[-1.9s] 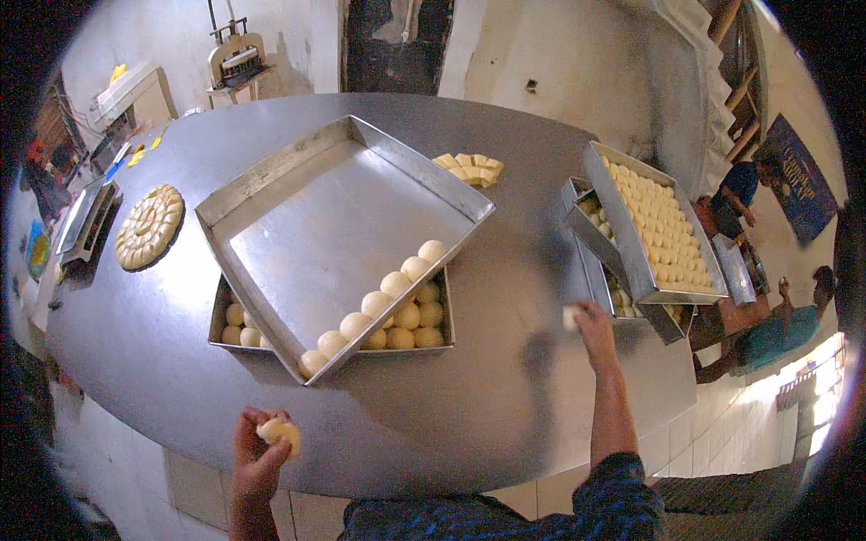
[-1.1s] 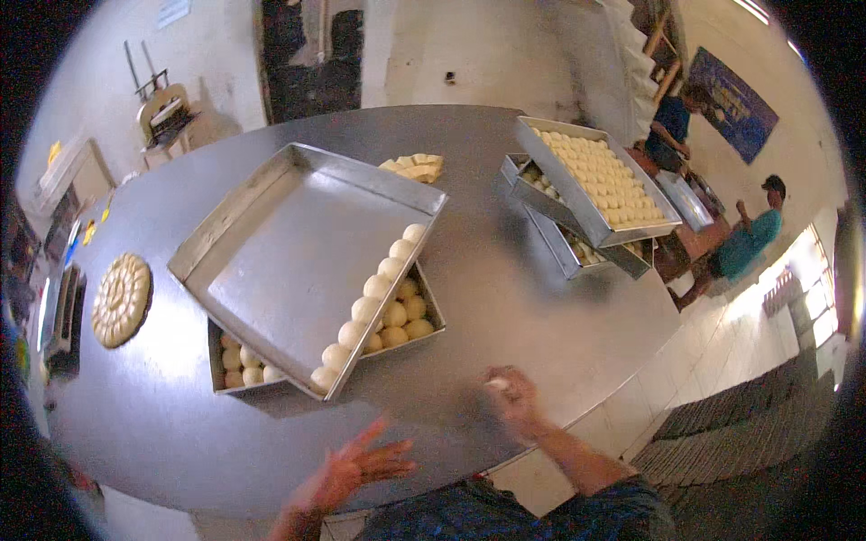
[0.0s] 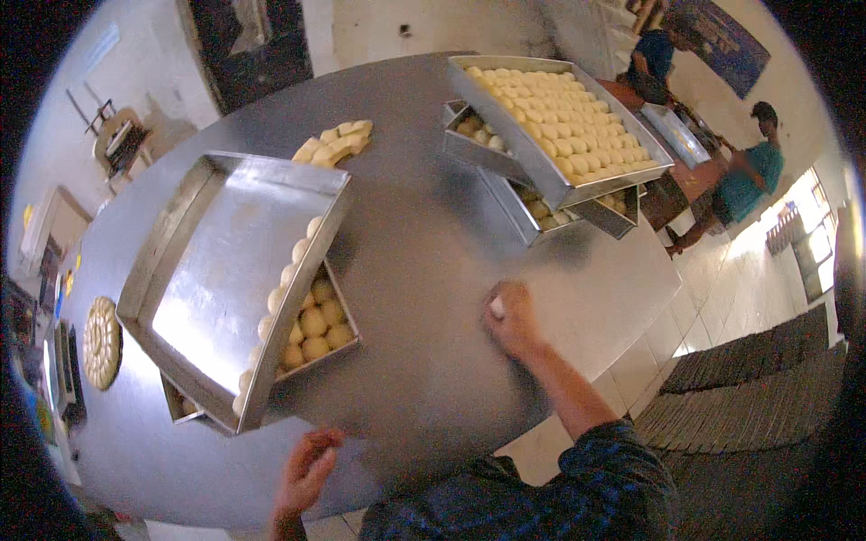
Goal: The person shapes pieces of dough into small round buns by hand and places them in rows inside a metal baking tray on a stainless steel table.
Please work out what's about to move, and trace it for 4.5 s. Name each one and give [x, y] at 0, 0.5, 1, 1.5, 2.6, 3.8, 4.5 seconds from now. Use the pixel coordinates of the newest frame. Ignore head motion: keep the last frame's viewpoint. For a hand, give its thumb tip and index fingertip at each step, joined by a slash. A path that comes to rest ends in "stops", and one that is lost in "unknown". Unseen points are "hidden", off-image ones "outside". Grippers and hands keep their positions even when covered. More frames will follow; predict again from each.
large scored dough slab: [334, 142] [334, 142] [334, 142] [334, 142] [392, 103] [419, 299] [422, 294]
small dough ball: [498, 308] [474, 253] [339, 197] stops
left hand: [336, 455]/[337, 435] [316, 442]/[308, 428] [320, 441]/[310, 422] [307, 440]/[292, 419] [297, 444]/[284, 427] [422, 375]/[398, 356] [269, 484]/[261, 485]
right hand: [486, 297]/[492, 289] [478, 250]/[478, 239] [334, 148]/[343, 138] [385, 143]/[395, 139] [387, 96]/[395, 77] [426, 350]/[435, 340] [639, 374]/[631, 365]

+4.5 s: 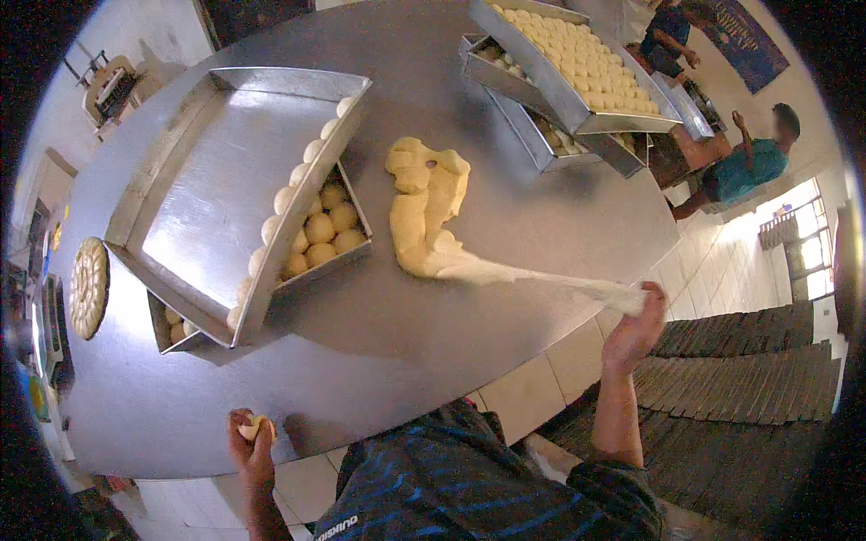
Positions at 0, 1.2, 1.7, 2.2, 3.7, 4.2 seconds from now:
small dough ball: [629, 300] [546, 277] [560, 260] [573, 243] [218, 311] [218, 311]
small dough ball: [256, 429] [359, 351] [367, 372] [287, 423] [556, 233] [551, 251]
small dough ball: hidden hidden hidden hidden [436, 368] [338, 387]
left hand: [263, 421]/[254, 423] [380, 362]/[366, 346] [393, 369]/[375, 367] [312, 415]/[297, 414] [442, 368]/[440, 352] [361, 393]/[339, 376]
right hand: [648, 295]/[640, 287] [528, 270]/[538, 258] [541, 232]/[549, 225] [571, 239]/[570, 229] [540, 232]/[551, 224] [541, 241]/[550, 230]

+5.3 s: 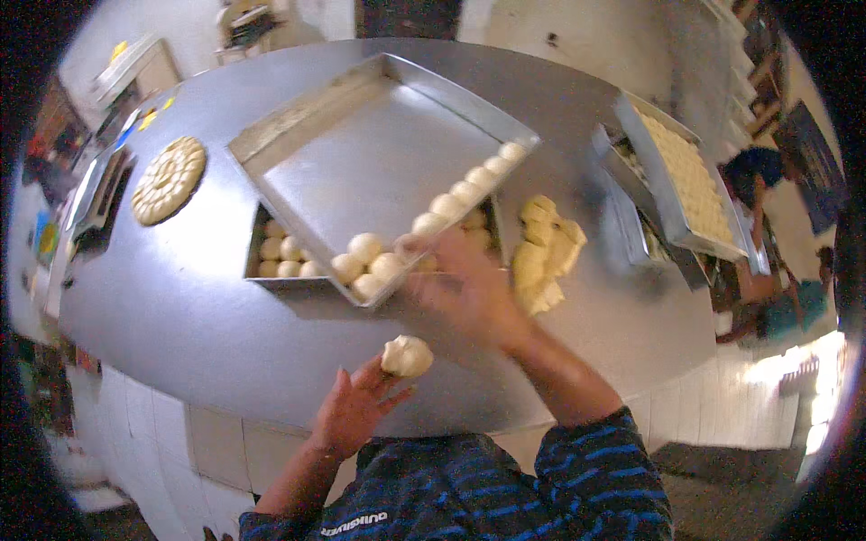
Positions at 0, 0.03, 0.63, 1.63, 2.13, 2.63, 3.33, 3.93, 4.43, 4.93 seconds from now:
large scored dough slab: [544, 253] [544, 253] [555, 245] [561, 249] stops
small dough ball: [406, 356] [422, 352] [583, 364] [627, 330] [388, 226] stops
small dough ball: hidden hidden hidden hidden hidden [570, 363] hidden hidden [458, 159] [408, 211]
small dough ball: hidden hidden hidden [314, 404] [350, 373] [404, 349] [438, 361] [433, 356] [389, 368] [556, 373]
left hand: [335, 367]/[389, 354] [358, 365]/[411, 355] [537, 283]/[522, 266] [321, 400]/[303, 375] [363, 392]/[334, 358] [427, 353]/[428, 336] [481, 358]/[468, 356] [452, 357]/[443, 350] [395, 366]/[388, 363] [507, 372]/[520, 355]
right hand: [419, 273]/[406, 243] [427, 308]/[411, 281] [589, 345]/[597, 333] [623, 324]/[627, 315] [411, 204]/[402, 185] [566, 363]/[568, 343] [590, 318]/[599, 314] [619, 316]/[625, 311] [475, 163]/[478, 141] [552, 371]/[554, 349]

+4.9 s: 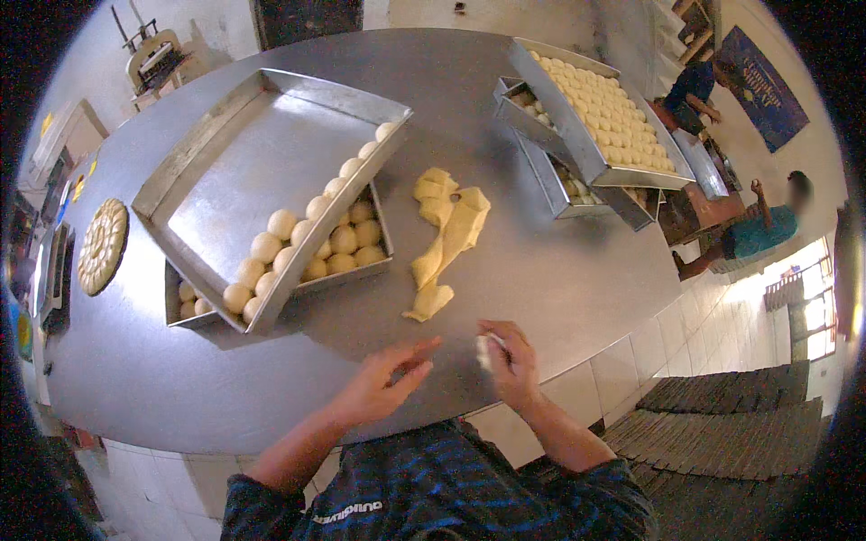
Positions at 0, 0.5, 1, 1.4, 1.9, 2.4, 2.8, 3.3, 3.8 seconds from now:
large scored dough slab: [448, 233] [448, 233] [448, 233] [448, 233] [448, 233] [455, 211] stops
small dough ball: [484, 352] [503, 319] [443, 284] [381, 248] [297, 198] stops
small dough ball: hidden [385, 369] [319, 395] [312, 383] [333, 354] [513, 356] [436, 350] [459, 325] [481, 299]
small dough ball: hidden hidden hidden hidden hidden hidden [351, 362] [313, 393] [277, 385]
left hand: [418, 364]/[433, 343] [385, 366]/[382, 356] [335, 400]/[323, 390] [319, 380]/[308, 376] [307, 347]/[325, 338] [432, 281]/[434, 256] [349, 370]/[350, 350] [328, 404]/[313, 387] [300, 377]/[288, 379]
right hand: [473, 352]/[467, 329] [485, 316]/[494, 303] [456, 292]/[466, 281] [462, 326]/[464, 316] [306, 165]/[304, 153] [514, 345]/[506, 326] [434, 346]/[429, 320] [420, 318]/[430, 303] [471, 301]/[469, 282]

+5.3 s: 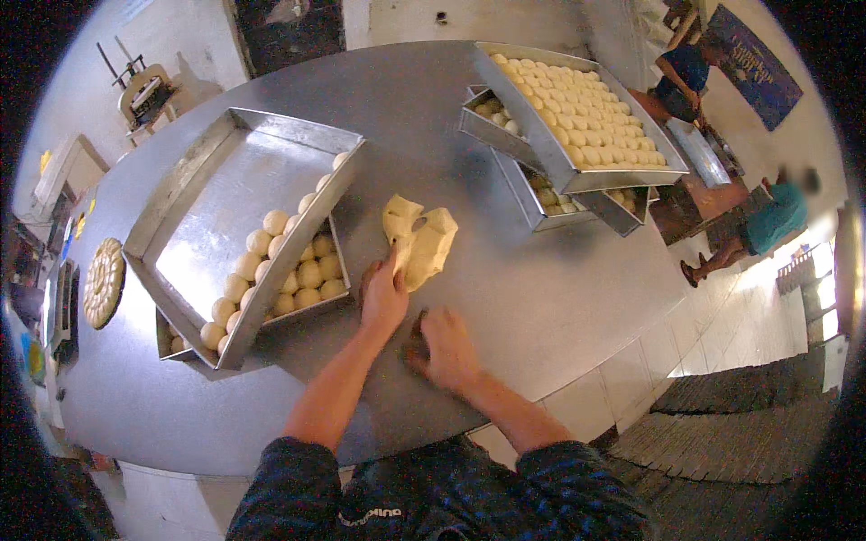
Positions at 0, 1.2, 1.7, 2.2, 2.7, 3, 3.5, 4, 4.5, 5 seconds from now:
large scored dough slab: [418, 238] [392, 218] stops
small dough ball: hidden [265, 420] [498, 363] [501, 351] [485, 326] [476, 312] [461, 288] [359, 126] [303, 187] [303, 187]
short dough strip: hidden hidden [427, 247] [423, 274] [277, 434] [282, 427] [306, 410] [265, 418] [279, 421] [314, 390]
left hand: [400, 275]/[394, 248] [262, 409]/[263, 408] [415, 298]/[402, 279] [422, 271]/[410, 255] [269, 429]/[275, 411] [281, 428]/[283, 410] [308, 416]/[306, 395] [276, 435]/[257, 406] [290, 431]/[280, 404] [307, 380]/[303, 351]
right hand: [424, 345]/[431, 329] [291, 156]/[297, 140] [493, 347]/[485, 339] [498, 340]/[483, 333] [388, 387]/[389, 358] [385, 344]/[397, 328] [436, 312]/[442, 296] [355, 134]/[357, 118] [280, 426]/[257, 385] [420, 344]/[418, 316]

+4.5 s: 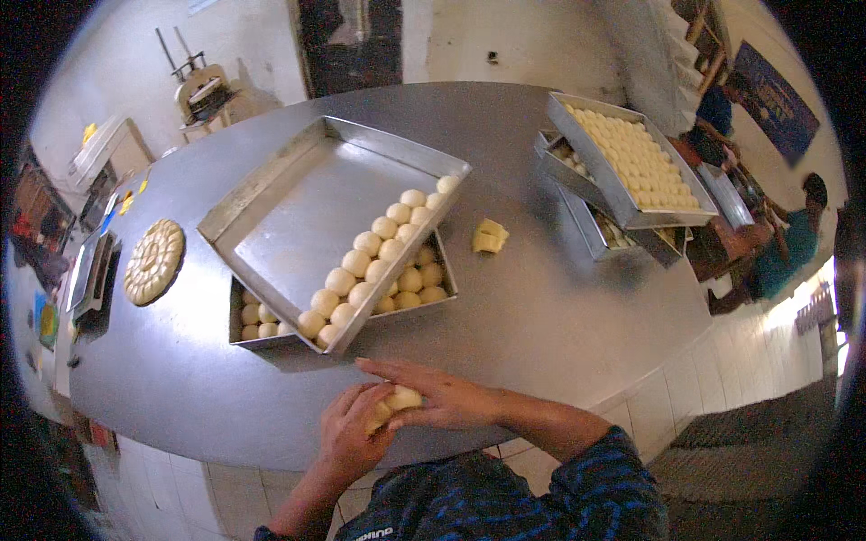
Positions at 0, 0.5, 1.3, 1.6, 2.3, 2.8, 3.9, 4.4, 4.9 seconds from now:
small dough ball: hidden [497, 363] [527, 312] [536, 295] [428, 185] [420, 187] stops
small dough ball: hidden hidden hidden hidden hidden [498, 388] [512, 333] [478, 259] [284, 308]
short dough strip: [390, 406] [420, 380] [432, 391] [427, 383] [359, 404] [368, 386] [342, 413] [277, 442] [347, 388]
left hand: [391, 419]/[390, 390] [418, 369]/[411, 344] [421, 397]/[418, 386] [422, 389]/[416, 377] [358, 416]/[344, 397] [369, 396]/[364, 377] [367, 403]/[347, 414] [297, 434]/[277, 436] [301, 413]/[343, 380]
right hand: [396, 408]/[375, 368] [500, 352]/[500, 326] [511, 301]/[522, 292] [535, 301]/[542, 294] [430, 149]/[433, 142] [494, 391]/[482, 373] [503, 325]/[511, 313] [492, 256]/[487, 235] [349, 369]/[329, 345]

